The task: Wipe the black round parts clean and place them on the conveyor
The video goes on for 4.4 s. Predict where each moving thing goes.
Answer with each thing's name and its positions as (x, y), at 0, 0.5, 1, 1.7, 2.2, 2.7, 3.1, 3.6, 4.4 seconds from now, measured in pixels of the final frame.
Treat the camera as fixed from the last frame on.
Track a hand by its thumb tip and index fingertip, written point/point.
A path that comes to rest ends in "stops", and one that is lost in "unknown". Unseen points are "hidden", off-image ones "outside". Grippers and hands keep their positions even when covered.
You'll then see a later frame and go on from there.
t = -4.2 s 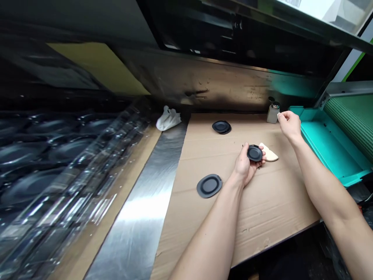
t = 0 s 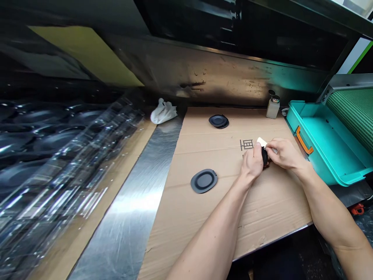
black round plastic part: (265, 157) (266, 159) (265, 158) (247, 150) (259, 156) (259, 157) (260, 158) (249, 151) (250, 149)
small white swab: (266, 149) hidden hidden (267, 141) hidden hidden hidden (266, 138) hidden
left hand: (260, 141)/(268, 158) (261, 144)/(268, 160) (261, 144)/(267, 159) (241, 144)/(256, 143) (253, 141)/(262, 154) (254, 142)/(264, 156) (255, 144)/(265, 158) (243, 144)/(257, 145) (244, 140)/(257, 139)
right hand: (266, 149)/(266, 154) (268, 149)/(267, 154) (269, 151)/(267, 156) (268, 141)/(266, 142) (262, 149)/(260, 151) (262, 149)/(261, 154) (263, 150)/(263, 155) (268, 139)/(264, 141) (265, 140)/(264, 142)

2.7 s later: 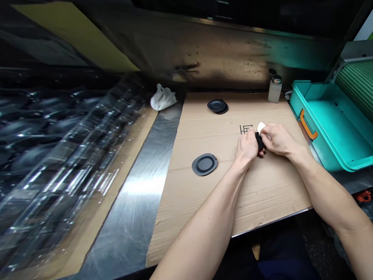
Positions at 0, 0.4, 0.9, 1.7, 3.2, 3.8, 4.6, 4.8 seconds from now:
black round plastic part: (259, 142) (261, 143) (249, 136) (250, 134) (247, 128) (248, 129) (246, 130) (249, 133)
cream sponge pad: (261, 128) (261, 128) (261, 128) (265, 131) (249, 135) (265, 123) (252, 131) (255, 123)
left hand: (254, 127)/(265, 141) (254, 128)/(266, 144) (242, 129)/(257, 129) (243, 124)/(257, 123) (240, 124)/(253, 121) (239, 123)/(249, 119) (243, 124)/(253, 122) (244, 125)/(256, 123)
right hand: (263, 134)/(262, 140) (263, 135)/(264, 141) (268, 122)/(265, 125) (264, 124)/(264, 126) (252, 141)/(248, 132) (262, 132)/(263, 117) (254, 134)/(256, 121) (255, 132)/(256, 119)

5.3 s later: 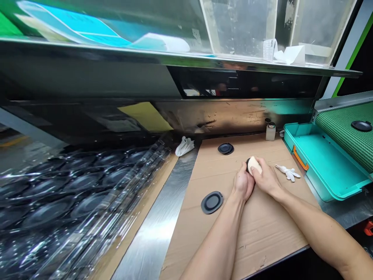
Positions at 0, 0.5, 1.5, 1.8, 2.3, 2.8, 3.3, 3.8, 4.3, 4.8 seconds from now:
black round plastic part: (248, 164) (249, 164) (253, 163) (248, 169) (253, 167) (251, 167) (253, 167) (258, 167) stops
cream sponge pad: (254, 166) (250, 167) (254, 176) (251, 167) (259, 159) (271, 154) (268, 155) (264, 155) (263, 155) (260, 161)
left hand: (245, 161)/(255, 157) (244, 161)/(254, 156) (246, 160)/(256, 159) (245, 161)/(254, 160) (244, 163)/(253, 158) (244, 163)/(254, 159) (245, 160)/(255, 158) (266, 171)/(249, 152) (268, 171)/(252, 153) (263, 167)/(256, 157)
right hand: (251, 169)/(252, 160) (253, 167)/(254, 156) (256, 170)/(253, 170) (258, 165)/(253, 162) (258, 162)/(257, 156) (273, 152)/(273, 148) (270, 154)/(270, 150) (266, 157)/(266, 152) (265, 157)/(265, 152) (260, 165)/(261, 160)

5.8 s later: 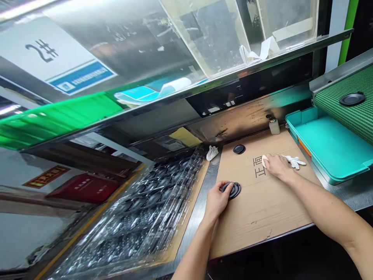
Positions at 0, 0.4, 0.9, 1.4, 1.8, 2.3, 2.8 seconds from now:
black round plastic part: (231, 189) (233, 184) (257, 198) (257, 199) (258, 200) (257, 196) (253, 186)
left hand: (235, 183)/(232, 185) (234, 182)/(231, 179) (249, 207)/(254, 207) (251, 207)/(255, 209) (252, 209)/(257, 209) (255, 197)/(256, 190) (257, 189)/(252, 173)

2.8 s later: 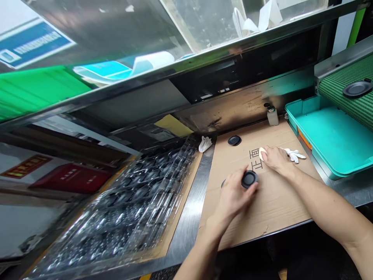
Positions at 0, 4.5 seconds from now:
left hand: (254, 182)/(248, 165) (268, 253)/(270, 239)
right hand: (263, 152)/(266, 152) outside

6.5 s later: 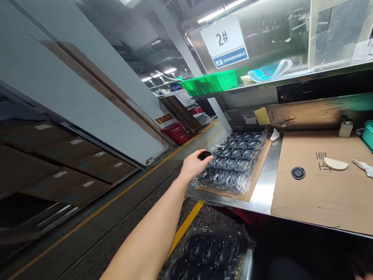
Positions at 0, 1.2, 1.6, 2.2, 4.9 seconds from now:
black round plastic part: (205, 156) (239, 152) (230, 145) hidden hidden
left hand: (213, 157)/(206, 151) (249, 155)/(240, 147) (236, 145)/(234, 140) (241, 165)/(242, 161) (216, 162)/(210, 159)

